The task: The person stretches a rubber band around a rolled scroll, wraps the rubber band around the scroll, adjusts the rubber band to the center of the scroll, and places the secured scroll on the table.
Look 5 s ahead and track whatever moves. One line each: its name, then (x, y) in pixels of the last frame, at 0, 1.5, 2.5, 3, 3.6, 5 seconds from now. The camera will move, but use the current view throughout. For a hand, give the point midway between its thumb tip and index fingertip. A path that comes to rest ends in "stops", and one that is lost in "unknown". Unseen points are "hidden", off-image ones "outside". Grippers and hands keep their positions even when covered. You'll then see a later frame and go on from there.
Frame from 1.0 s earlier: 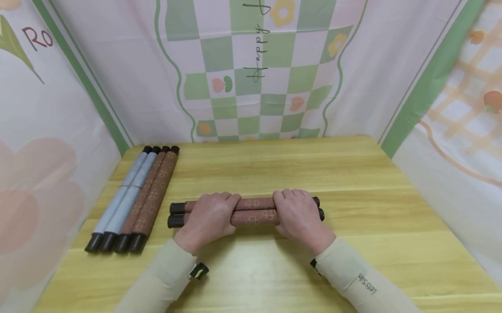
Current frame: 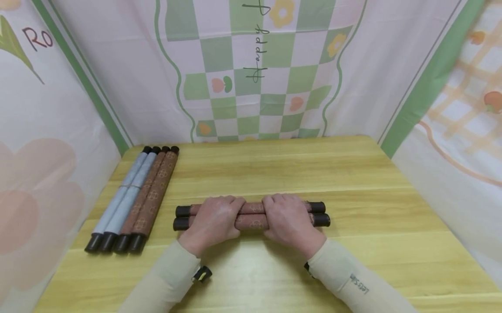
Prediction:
brown patterned scroll with black ends: (252, 215) (253, 213) (259, 214) (263, 215) (269, 217) (262, 214)
right hand: (277, 219) (285, 215) (278, 219) (272, 219) (263, 219) (279, 218)

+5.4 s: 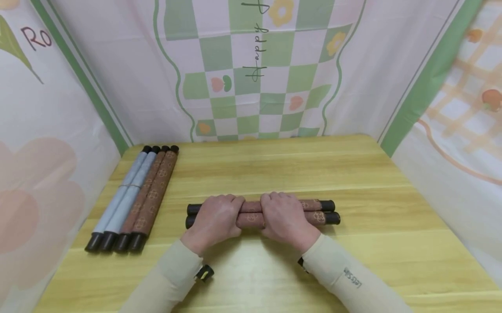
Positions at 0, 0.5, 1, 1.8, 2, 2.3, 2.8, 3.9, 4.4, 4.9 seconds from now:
brown patterned scroll with black ends: (262, 214) (265, 214) (261, 209) (262, 211) (262, 210) (260, 206) (258, 198) (250, 185) (251, 190) (249, 189)
thin tan rubber band: (263, 210) (262, 209) (261, 208) (262, 210) (262, 208) (262, 204) (260, 194) (251, 183) (252, 187) (250, 187)
left hand: (250, 216) (251, 216) (249, 209) (250, 213) (250, 214) (249, 210) (248, 203) (259, 209) (265, 213) (264, 211)
right hand: (275, 219) (270, 219) (268, 211) (276, 211) (277, 209) (273, 205) (273, 200) (273, 193) (273, 191) (276, 190)

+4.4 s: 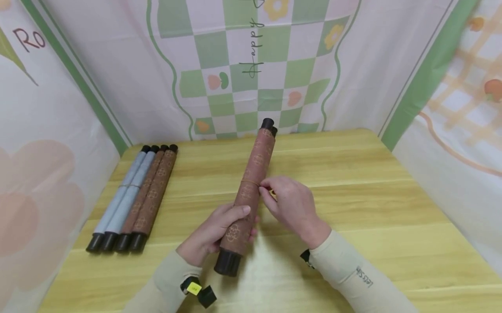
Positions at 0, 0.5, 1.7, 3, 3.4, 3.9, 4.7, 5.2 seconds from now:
brown patterned scroll with black ends: (249, 188) (248, 187) (227, 180) (178, 185) (175, 189) stops
thin tan rubber band: (251, 184) (249, 185) (226, 178) (179, 178) (178, 183) stops
left hand: (264, 211) (263, 208) (236, 196) (186, 189) (186, 192) (188, 194) stops
right hand: (271, 188) (275, 187) (281, 184) (297, 183) (298, 184) (298, 185) (299, 187) (298, 189)

